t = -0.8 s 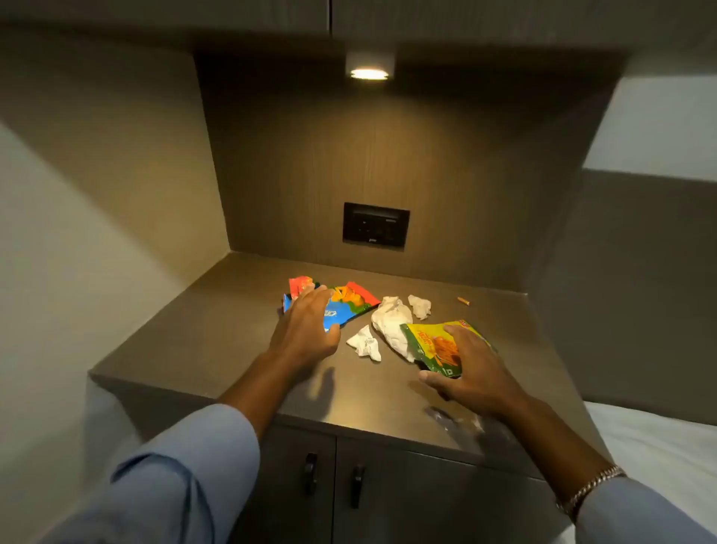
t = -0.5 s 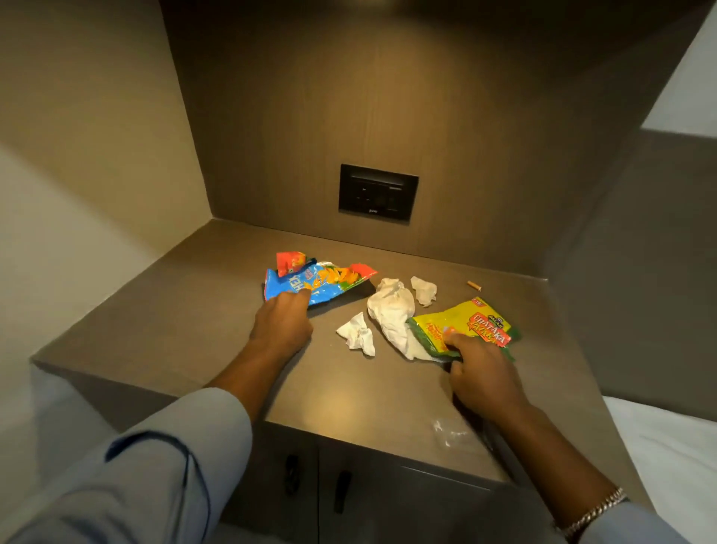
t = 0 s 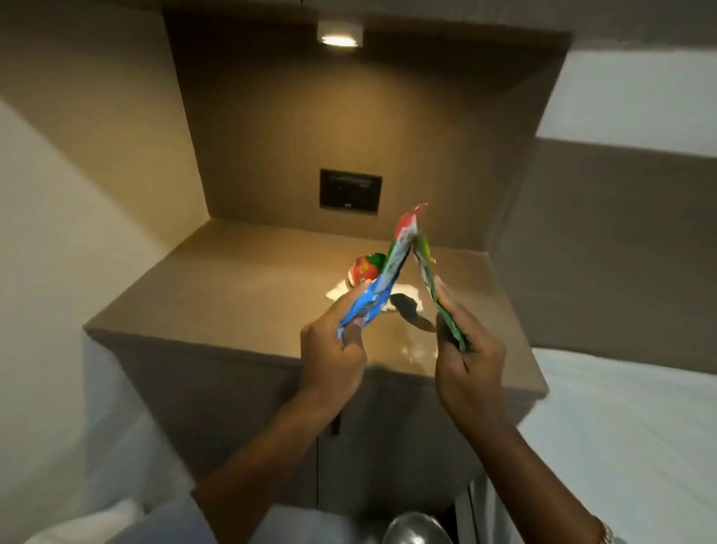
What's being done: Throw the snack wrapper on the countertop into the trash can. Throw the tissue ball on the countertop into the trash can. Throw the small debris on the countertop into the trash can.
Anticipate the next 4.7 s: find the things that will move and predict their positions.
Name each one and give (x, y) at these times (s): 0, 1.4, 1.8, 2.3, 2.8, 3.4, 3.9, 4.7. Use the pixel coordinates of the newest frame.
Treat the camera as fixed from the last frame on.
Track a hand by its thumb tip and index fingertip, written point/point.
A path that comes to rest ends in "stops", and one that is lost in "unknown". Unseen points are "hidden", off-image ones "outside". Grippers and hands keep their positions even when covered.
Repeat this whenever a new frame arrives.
blue and red snack wrapper: (381, 280) outside stops
crumpled white tissues: (399, 296) (399, 296) (383, 282) (383, 266) (456, 412) outside outside outside
small orange crumb: (431, 259) (431, 259) (431, 259) (431, 259) (431, 259) (431, 259) (431, 259) (452, 324)
left hand: (356, 319)/(364, 281) (443, 494)/(446, 464) (375, 280)/(370, 249) (374, 269)/(376, 263) (461, 427)/(468, 417) outside (456, 459)/(456, 436) (382, 282)/(383, 282)
right hand: (440, 333)/(433, 283) (469, 483)/(460, 453) (407, 284)/(407, 262) (398, 260)/(391, 258) (470, 420)/(473, 409) outside (503, 470)/(494, 459) (436, 269)/(426, 272)

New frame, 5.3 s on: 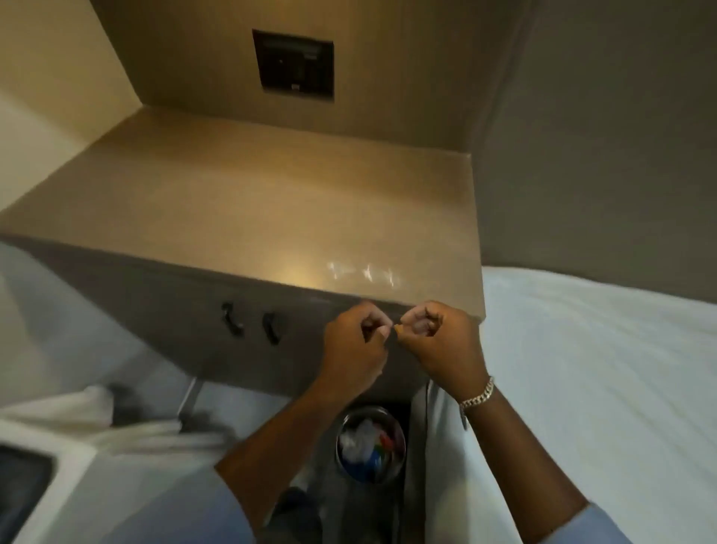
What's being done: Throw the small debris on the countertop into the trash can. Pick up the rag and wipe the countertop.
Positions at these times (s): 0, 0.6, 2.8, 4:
green rag: outside outside (367, 348) (336, 326)
round metal trash can: (370, 446) (370, 446) (327, 441) (338, 403)
left hand: (381, 324)/(384, 328) (257, 457)/(263, 456) (276, 473)/(266, 463) (287, 415)/(282, 410)
right hand: (399, 331)/(404, 325) (356, 421)/(355, 415) (355, 367)/(346, 321) (342, 359)/(303, 310)

